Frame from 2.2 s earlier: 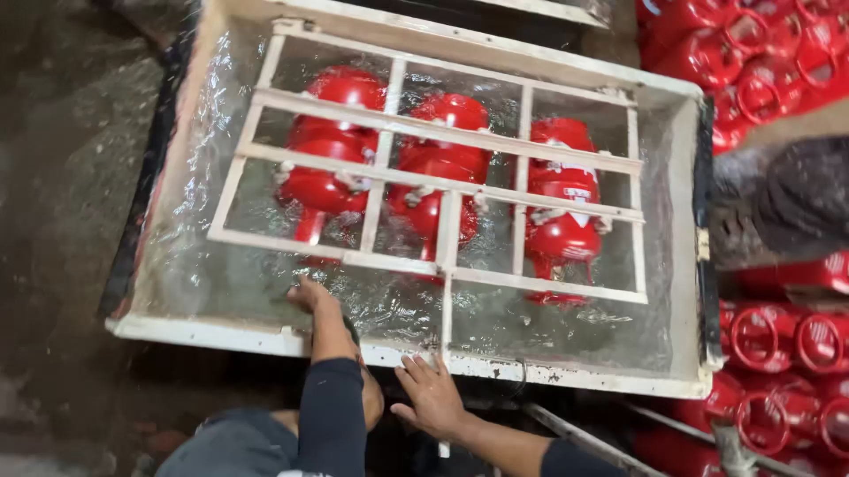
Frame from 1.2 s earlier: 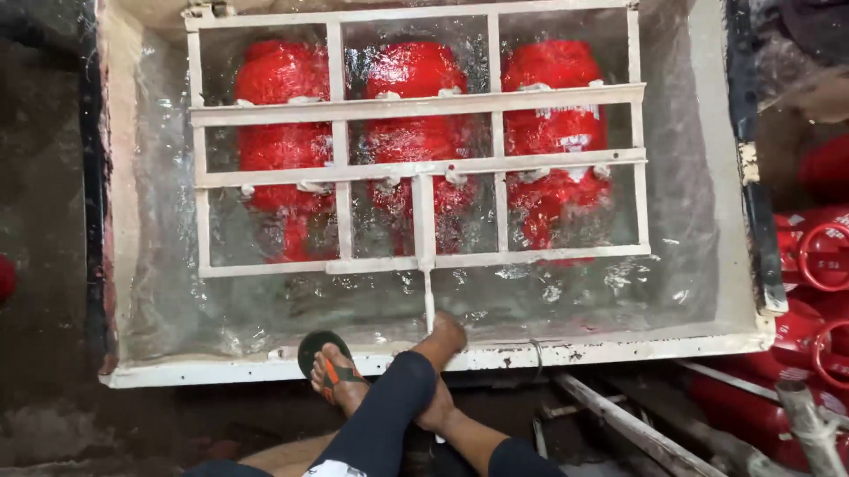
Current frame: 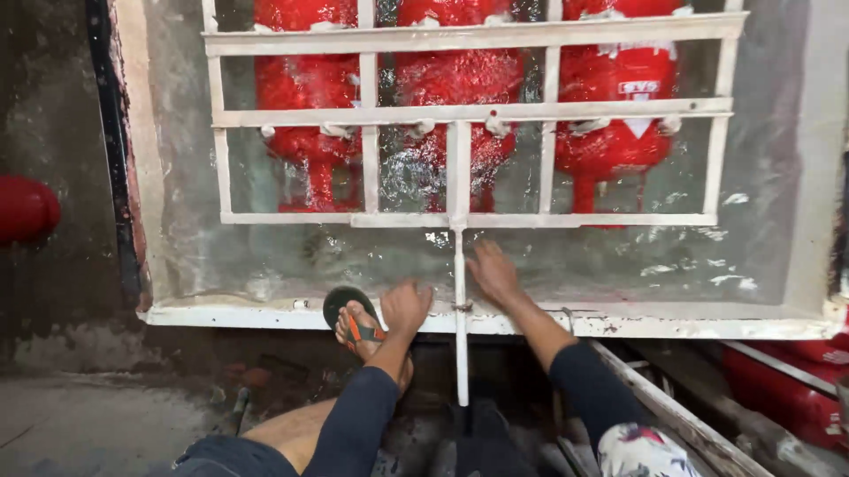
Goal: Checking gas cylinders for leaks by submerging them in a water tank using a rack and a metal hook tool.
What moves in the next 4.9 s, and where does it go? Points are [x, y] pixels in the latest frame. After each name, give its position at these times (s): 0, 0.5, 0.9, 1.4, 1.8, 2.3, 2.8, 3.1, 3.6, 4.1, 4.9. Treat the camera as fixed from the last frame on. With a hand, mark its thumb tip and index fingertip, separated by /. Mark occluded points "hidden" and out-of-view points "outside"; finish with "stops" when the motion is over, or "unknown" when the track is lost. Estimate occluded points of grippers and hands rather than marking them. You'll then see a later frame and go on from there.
red gas cylinder: [458, 82] [463, 99] [456, 103] [455, 106] [453, 108] [458, 107] [455, 99] stops
right hand: [470, 256]/[476, 243] [422, 242]/[423, 234] [412, 237]/[411, 228] [449, 244]/[447, 236] [453, 257]/[449, 248] [416, 244]/[413, 237] [446, 244]/[443, 237] [496, 303]/[501, 289] [499, 303]/[518, 299] [500, 303]/[519, 302] [495, 308]/[515, 304]

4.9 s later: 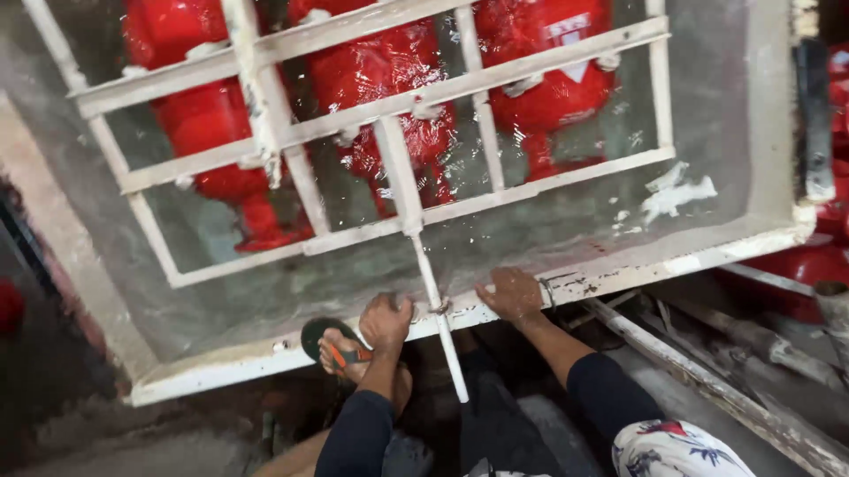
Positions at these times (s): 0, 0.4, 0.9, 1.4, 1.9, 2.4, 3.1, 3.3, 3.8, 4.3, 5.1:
red gas cylinder: [210, 106] [210, 106] [210, 106] [210, 106] [210, 106] [210, 106] [221, 142] [210, 142] [201, 146] [192, 146] [229, 138]
left hand: [407, 298]/[390, 297] [407, 299]/[391, 302] [403, 297]/[389, 303] [398, 296]/[384, 299] [373, 301]/[342, 295] [184, 372]/[204, 398] [191, 365]/[230, 367] [185, 363]/[228, 362] [187, 358]/[228, 361] [185, 362]/[227, 360] [191, 359]/[230, 359]
right hand: [475, 290]/[495, 280] [474, 291]/[496, 287] [477, 290]/[495, 283] [473, 286]/[495, 277] [475, 283]/[494, 269] [353, 303]/[357, 292] [254, 254]/[250, 237] [245, 260]/[247, 245] [243, 251]/[252, 241] [234, 255]/[241, 243] [273, 247]/[277, 234]

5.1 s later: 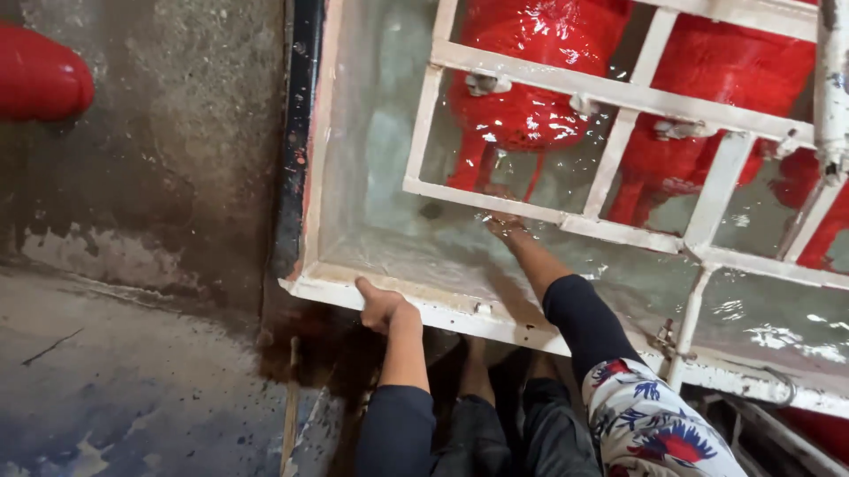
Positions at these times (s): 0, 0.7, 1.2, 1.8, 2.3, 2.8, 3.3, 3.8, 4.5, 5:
red gas cylinder: [533, 73] [527, 116] stops
left hand: [356, 277]/[390, 297] [349, 289]/[384, 303] [363, 325]/[366, 301] [362, 304]/[354, 293] [351, 290]/[369, 304] [354, 291]/[370, 302] [350, 289]/[363, 305] [350, 289]/[364, 308] [348, 280]/[363, 302] [343, 286]/[355, 304]
right hand: [471, 201]/[478, 190] [535, 309]/[538, 293] [700, 345]/[700, 367] [690, 347]/[693, 365] [686, 354]/[691, 371] [685, 361]/[691, 381] [684, 361]/[689, 380] stops

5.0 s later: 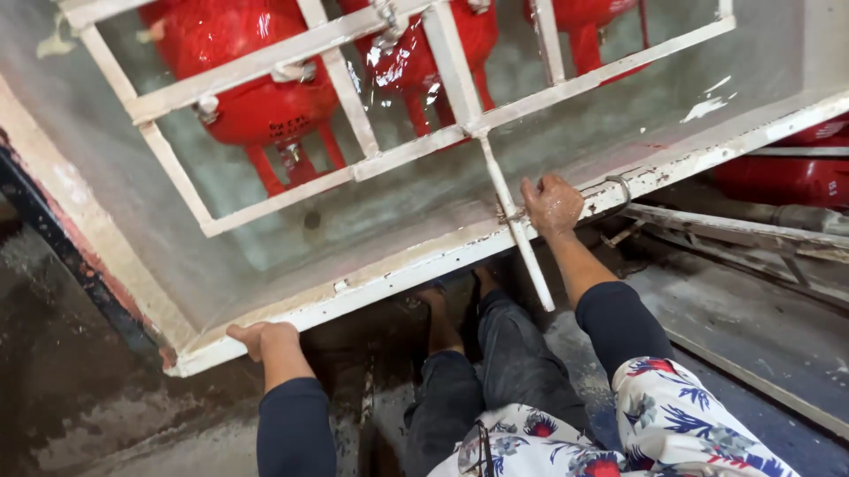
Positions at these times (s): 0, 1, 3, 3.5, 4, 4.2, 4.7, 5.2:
metal hook rod: [620, 192] [620, 192] [732, 128] [779, 69] outside outside [706, 32] [583, 89]
red gas cylinder with white lettering: [584, 16] [584, 16] [584, 16] [584, 16] [584, 16] [584, 16] outside outside
left hand: [228, 326]/[264, 331] [328, 299]/[354, 295] [407, 243]/[416, 254] [406, 270]/[426, 260] [405, 264]/[425, 257] [412, 261]/[435, 263] [417, 262]/[441, 264] [408, 274]/[421, 270]
right hand: [524, 181]/[542, 192] [520, 183]/[538, 191] [680, 172]/[679, 175] unknown

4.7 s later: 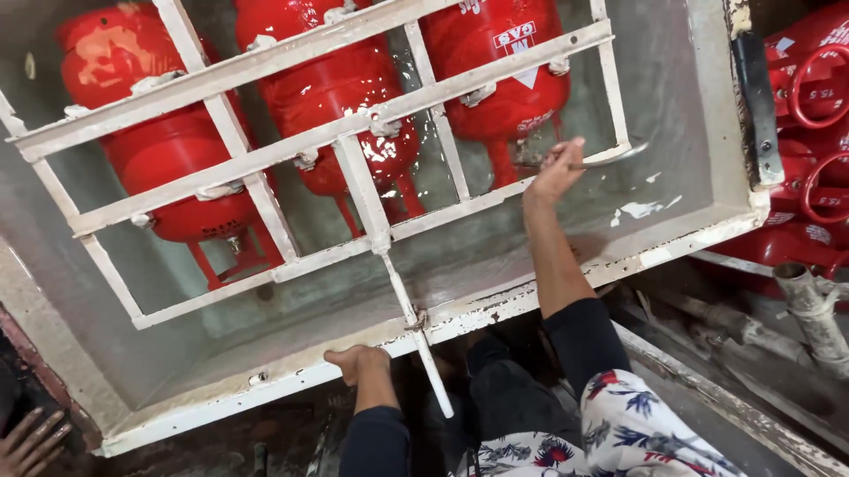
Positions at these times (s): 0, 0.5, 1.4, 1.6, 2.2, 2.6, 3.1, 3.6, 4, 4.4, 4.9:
metal hook rod: [584, 163] [459, 215] [709, 101] [678, 109] [429, 217] [639, 141] [584, 160] [455, 206] [517, 193] [558, 219] [487, 191]
red gas cylinder with white lettering: [497, 56] [489, 51] [497, 61] [498, 66] [502, 59] [514, 58] [511, 48] [503, 47] [456, 59] stops
left hand: [323, 354]/[354, 352] [325, 358]/[343, 351] [326, 358]/[356, 355] [328, 362]/[351, 348] [326, 357]/[351, 351] [324, 346]/[354, 343] [324, 346]/[338, 345] [325, 353]/[356, 351] [327, 352]/[366, 354] [331, 350]/[370, 347] [339, 334]/[376, 338]
right hand: [571, 140]/[552, 154] [436, 205]/[449, 212] [752, 71]/[702, 89] [709, 84]/[668, 100] [398, 213]/[421, 212] [641, 116]/[623, 131] [574, 133]/[555, 148] [436, 191]/[447, 201] [516, 182]/[511, 191] [674, 239]/[627, 247] [494, 176]/[491, 194]

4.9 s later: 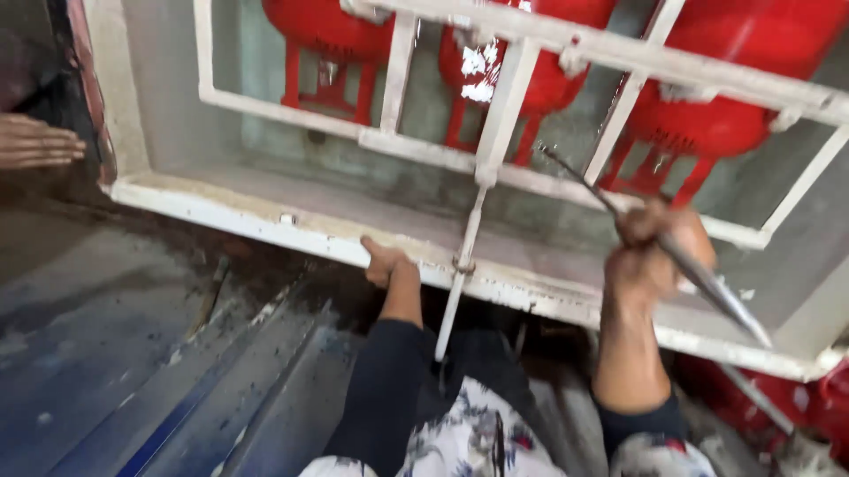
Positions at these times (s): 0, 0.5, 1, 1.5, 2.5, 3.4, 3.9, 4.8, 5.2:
metal hook rod: [650, 232] [559, 183] [668, 194] [661, 182] [409, 166] [407, 199] [459, 270] [409, 453] [274, 316]
red gas cylinder: [524, 46] [521, 39] [520, 26] outside outside [527, 12] [528, 24] [475, 76] [475, 76]
left hand: [362, 238]/[390, 263] [361, 242]/[392, 265] [365, 243]/[397, 268] [369, 238]/[395, 273] [363, 236]/[393, 268] [359, 242]/[386, 265] [362, 245]/[385, 283] [255, 216]/[282, 230] [206, 182]/[232, 200]
right hand: [682, 228]/[646, 236] [575, 174]/[557, 183] [715, 169]/[676, 175] outside/[801, 266] [401, 149]/[404, 160] [389, 173]/[414, 189] [436, 264]/[447, 274] outside [273, 350]/[296, 321]

